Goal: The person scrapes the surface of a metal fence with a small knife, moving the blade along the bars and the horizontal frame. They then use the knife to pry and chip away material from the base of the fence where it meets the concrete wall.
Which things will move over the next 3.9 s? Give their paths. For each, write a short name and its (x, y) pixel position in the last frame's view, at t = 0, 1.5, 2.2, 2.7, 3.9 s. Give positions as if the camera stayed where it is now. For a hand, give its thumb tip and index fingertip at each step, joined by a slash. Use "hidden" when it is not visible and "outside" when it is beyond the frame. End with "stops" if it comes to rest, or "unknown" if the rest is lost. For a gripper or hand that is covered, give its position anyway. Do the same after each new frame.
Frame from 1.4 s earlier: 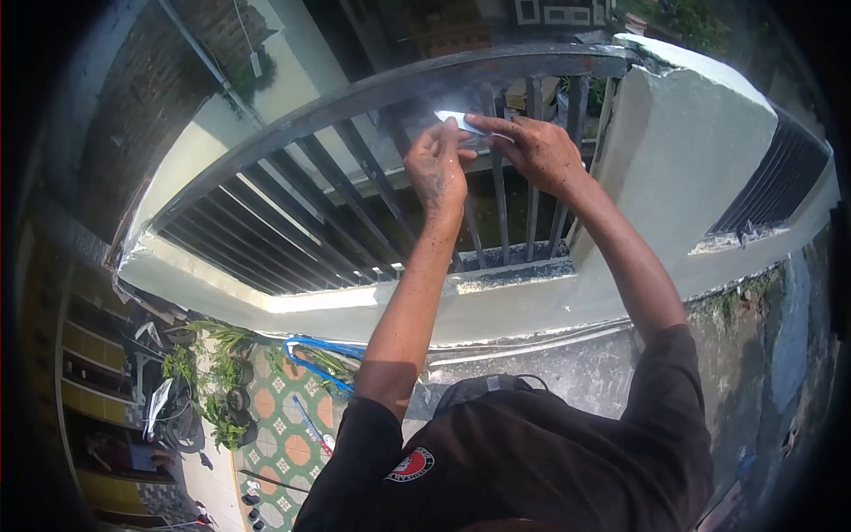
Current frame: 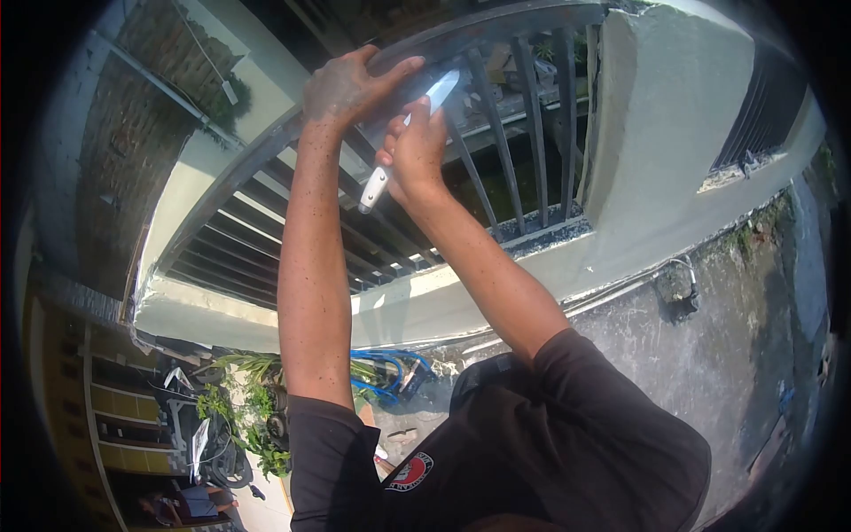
small white-handled knife: (406, 133) (409, 157) (421, 163) (465, 203) (515, 193)
left hand: (426, 73)/(377, 60) (427, 71)/(376, 58) (423, 59)/(375, 63) (429, 55)/(379, 61) (404, 43)/(378, 64)
right hand: (422, 101)/(406, 111) (416, 132)/(402, 138) (432, 132)/(416, 140) (472, 175)/(461, 181) (515, 201)/(518, 186)

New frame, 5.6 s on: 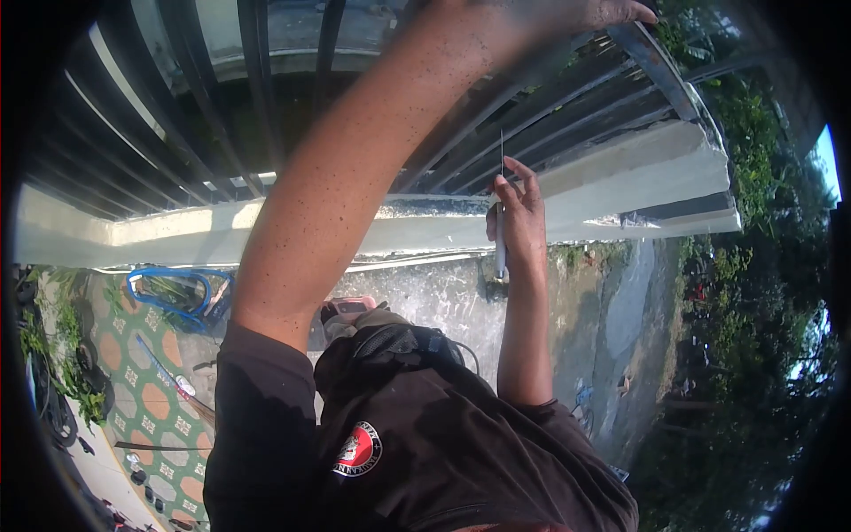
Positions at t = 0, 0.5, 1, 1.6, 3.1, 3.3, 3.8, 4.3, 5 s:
small white-handled knife: (500, 202) (451, 222) (422, 231) (408, 234) (391, 232) (398, 236) stops
left hand: (607, 9)/outside (419, 190)/(423, 200) (406, 198)/(423, 213) (405, 194)/(411, 205) (394, 192)/(401, 202) stops
right hand: (500, 177)/(507, 162) (451, 208)/(446, 190) (417, 214)/(416, 198) (402, 210)/(404, 201) (387, 226)/(381, 236) (394, 232)/(385, 243) (391, 228)/(383, 239) (387, 228)/(377, 237) (394, 234)/(382, 238)

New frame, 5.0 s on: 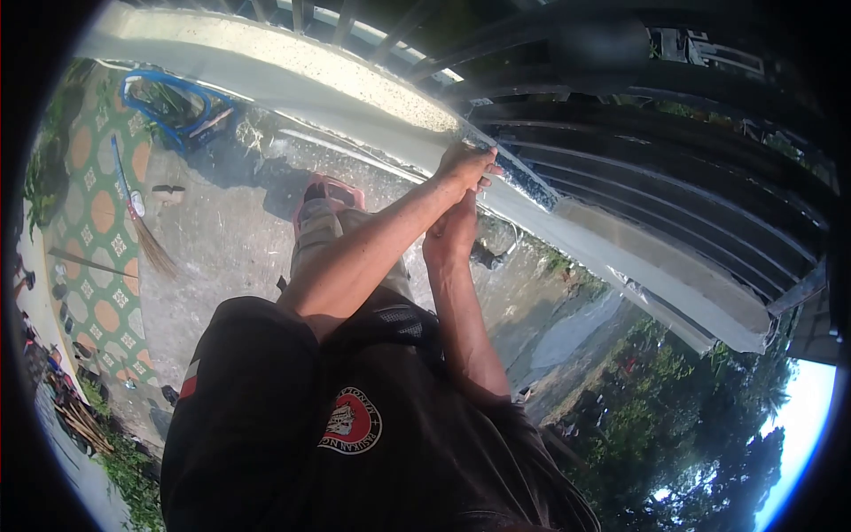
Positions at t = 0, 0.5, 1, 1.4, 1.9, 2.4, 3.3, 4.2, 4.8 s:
small white-handled knife: (473, 188) (472, 185) (475, 173) (479, 176) (477, 170) (475, 188) (464, 183) (467, 173) (472, 173)
right hand: (473, 186)/(457, 183) (472, 180)/(457, 178) (478, 171)/(462, 174) (478, 174)/(463, 165) (476, 171)/(462, 171) (476, 185)/(461, 187) (465, 176)/(447, 172) (466, 171)/(449, 163) (473, 171)/(456, 171)

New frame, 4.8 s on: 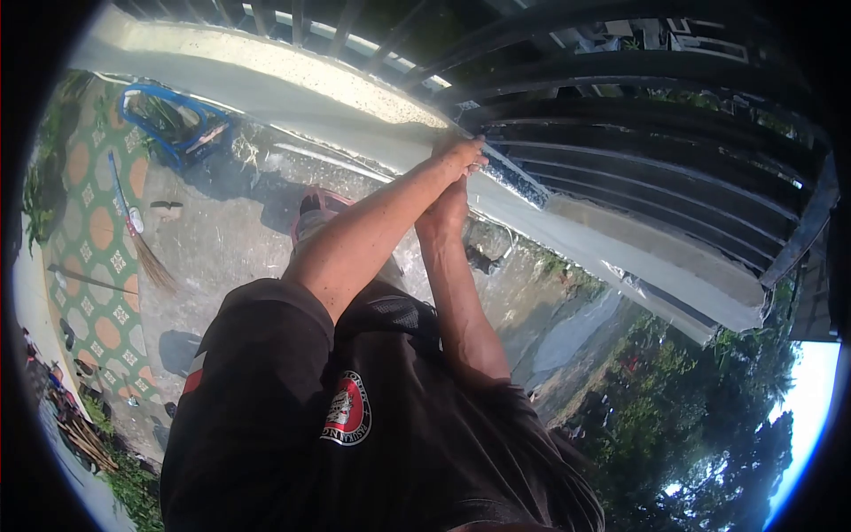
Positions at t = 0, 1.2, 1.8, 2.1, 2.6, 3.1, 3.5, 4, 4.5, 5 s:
small white-handled knife: (464, 173) (464, 177) (464, 181) (461, 181) (461, 185) (463, 188) (507, 193) (510, 187) (490, 191) (477, 197)
left hand: (487, 133)/(483, 150) (486, 140)/(480, 158) (486, 146)/(479, 163) (484, 147)/(476, 164) (482, 149)/(473, 163) (483, 146)/(475, 166) (531, 158)/(529, 178) (530, 147)/(530, 166) (513, 148)/(514, 167) (502, 152)/(502, 172)
right hand: (465, 170)/(449, 170) (472, 167)/(459, 168) (471, 170)/(454, 173) (468, 171)/(453, 174) (468, 178)/(452, 181) (468, 178)/(456, 181) (507, 199)/(493, 201) (506, 193)/(497, 195) (491, 186)/(480, 191) (496, 180)/(484, 191)

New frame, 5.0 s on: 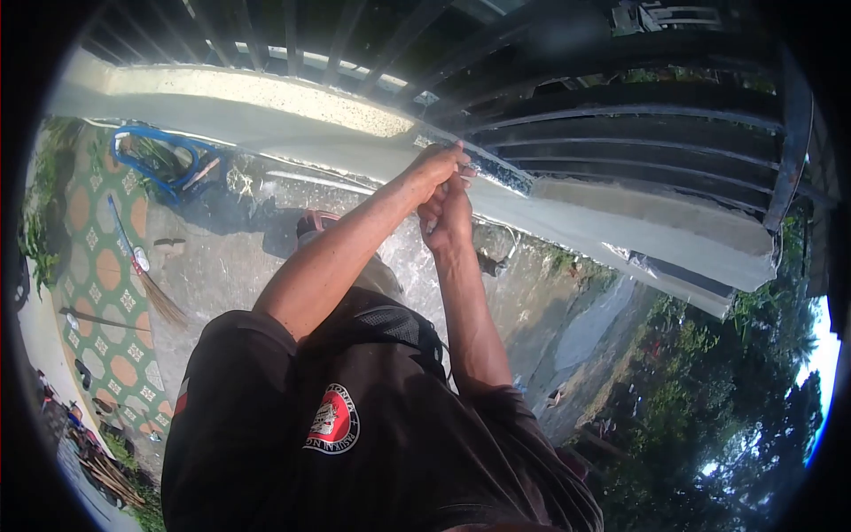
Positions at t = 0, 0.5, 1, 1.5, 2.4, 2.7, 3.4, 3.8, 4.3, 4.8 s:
small white-handled knife: (447, 186) (455, 172) (467, 174) (466, 175) (448, 172) (446, 173) (452, 165) (466, 167) stops
left hand: (466, 138)/(472, 160) (477, 130)/(484, 154) (481, 134)/(489, 157) (484, 136)/(489, 158) (465, 130)/(472, 152) (458, 135)/(468, 156) (476, 121)/(480, 145) (488, 122)/(488, 143) (484, 121)/(483, 147) (478, 122)/(478, 146)
right hand: (461, 165)/(449, 177) (463, 159)/(448, 170) (469, 165)/(454, 176) (471, 167)/(455, 181) (454, 156)/(439, 165) (449, 160)/(436, 171) (461, 153)/(448, 159) (471, 156)/(458, 165) (468, 147)/(457, 160) (465, 153)/(453, 167)

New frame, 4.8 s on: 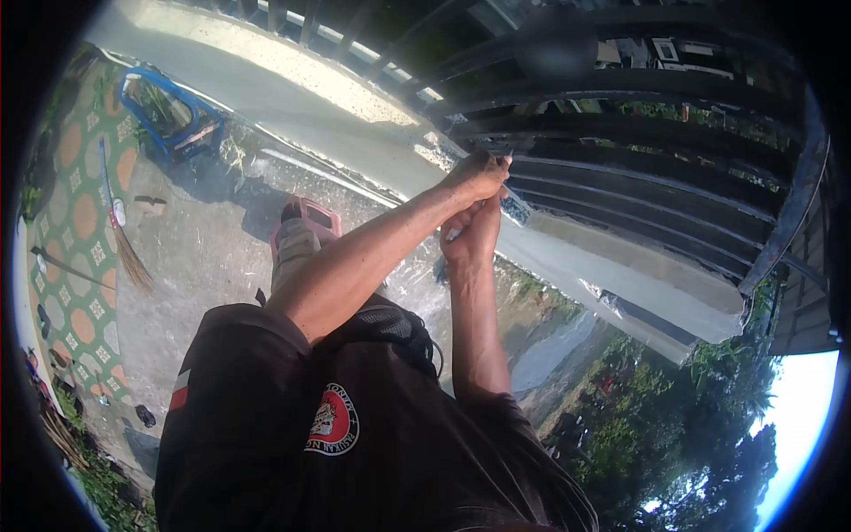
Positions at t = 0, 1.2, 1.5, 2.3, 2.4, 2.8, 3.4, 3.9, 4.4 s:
small white-handled knife: (484, 194) (457, 187) (463, 185) (452, 174) (453, 174) (446, 192) (486, 210) (521, 210) (508, 205)
left hand: (508, 153)/(499, 174) (480, 153)/(471, 173) (487, 152)/(474, 172) (478, 142)/(466, 161) (475, 139)/(464, 160) (469, 157)/(456, 174) (509, 172)/(509, 187) (539, 167)/(539, 184) (521, 162)/(524, 179)
right hand: (492, 180)/(479, 192) (473, 176)/(455, 187) (475, 172)/(462, 184) (471, 164)/(453, 175) (470, 162)/(451, 173) (458, 174)/(441, 186) (495, 204)/(478, 213) (530, 206)/(509, 213) (508, 201)/(494, 201)

